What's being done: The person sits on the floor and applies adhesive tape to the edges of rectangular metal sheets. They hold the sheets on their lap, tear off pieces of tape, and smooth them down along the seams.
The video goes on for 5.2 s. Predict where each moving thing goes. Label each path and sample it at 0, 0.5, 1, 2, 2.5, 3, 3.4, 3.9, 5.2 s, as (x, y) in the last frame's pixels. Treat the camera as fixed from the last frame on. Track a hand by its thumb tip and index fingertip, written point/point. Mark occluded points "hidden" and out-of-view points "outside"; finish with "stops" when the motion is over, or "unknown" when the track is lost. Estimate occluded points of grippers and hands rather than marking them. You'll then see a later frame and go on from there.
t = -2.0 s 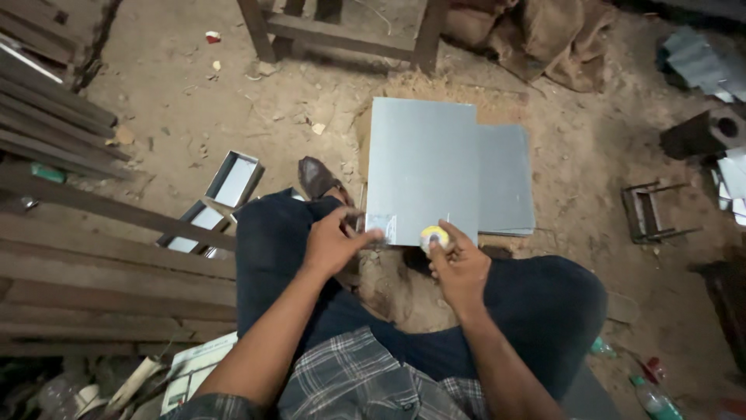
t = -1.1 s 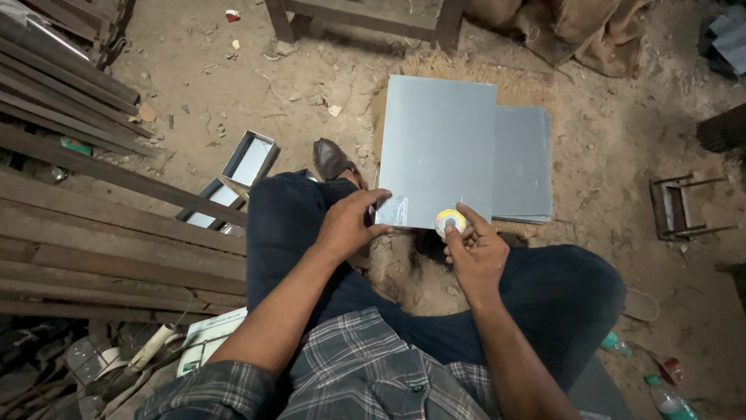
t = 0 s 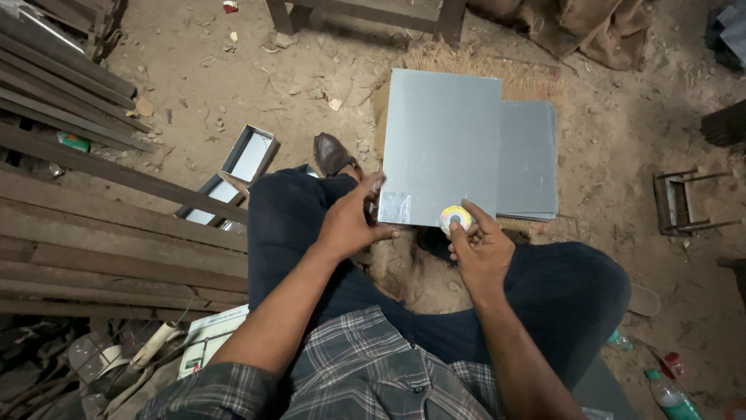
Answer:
small round yellow and white disc: (456, 220) (454, 221) (438, 197) (409, 184) (389, 185) (380, 181) (380, 183) (383, 183) (425, 191)
left hand: (398, 234)/(383, 174) (395, 231)/(380, 193) (403, 207)/(395, 223) (404, 213)/(399, 223) (405, 213)/(401, 222) (404, 212)/(402, 220) (405, 212)/(400, 222) (405, 211)/(395, 223) (405, 206)/(402, 215)
right hand: (453, 224)/(464, 202) (451, 223)/(461, 202) (436, 203)/(443, 187) (404, 185)/(402, 177) (388, 188)/(384, 182) (384, 186)/(382, 180) (389, 190)/(386, 183) (384, 189)/(381, 180) (421, 189)/(424, 195)

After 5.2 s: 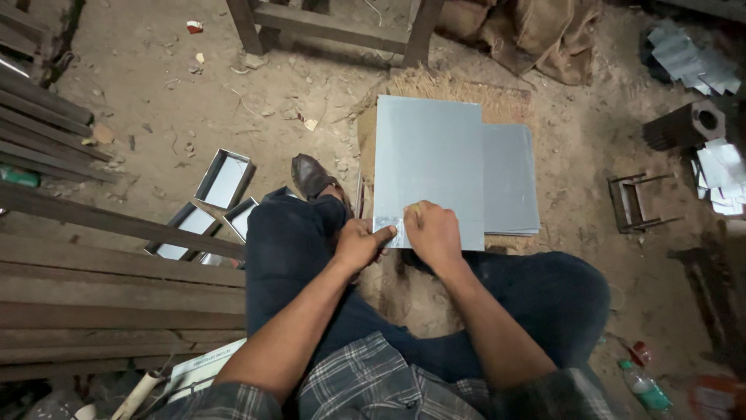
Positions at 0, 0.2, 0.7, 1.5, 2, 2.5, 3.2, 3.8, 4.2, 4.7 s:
large grey metal sheet: (429, 171) (429, 171) (429, 171) (465, 176) (485, 192) (447, 179) (441, 179) (439, 185) (445, 182) (439, 180)
small square metal piece: (388, 231) (386, 230) (363, 214) (369, 216) (336, 198) (346, 198) (364, 200) (362, 205) (363, 201) (368, 208)
small round yellow and white disc: (411, 212) (408, 228) (401, 266) (494, 226) (542, 229) (548, 206) (508, 209) (509, 212) (516, 210) (509, 206)
left hand: (393, 228)/(390, 236) (391, 227)/(389, 233) (369, 215)/(368, 221) (368, 214)/(375, 214) (330, 198)/(341, 198) (338, 198)/(346, 198) (363, 205)/(364, 205) (365, 206)/(363, 207) (368, 205)/(367, 208) (369, 208)/(369, 206)
right hand: (408, 211)/(411, 216) (403, 248)/(407, 254) (406, 263)/(402, 260) (504, 225)/(488, 219) (544, 232)/(534, 225) (554, 199)/(552, 194) (509, 208)/(511, 205) (509, 211)/(516, 207) (512, 209)/(521, 201) (510, 208)/(521, 191)

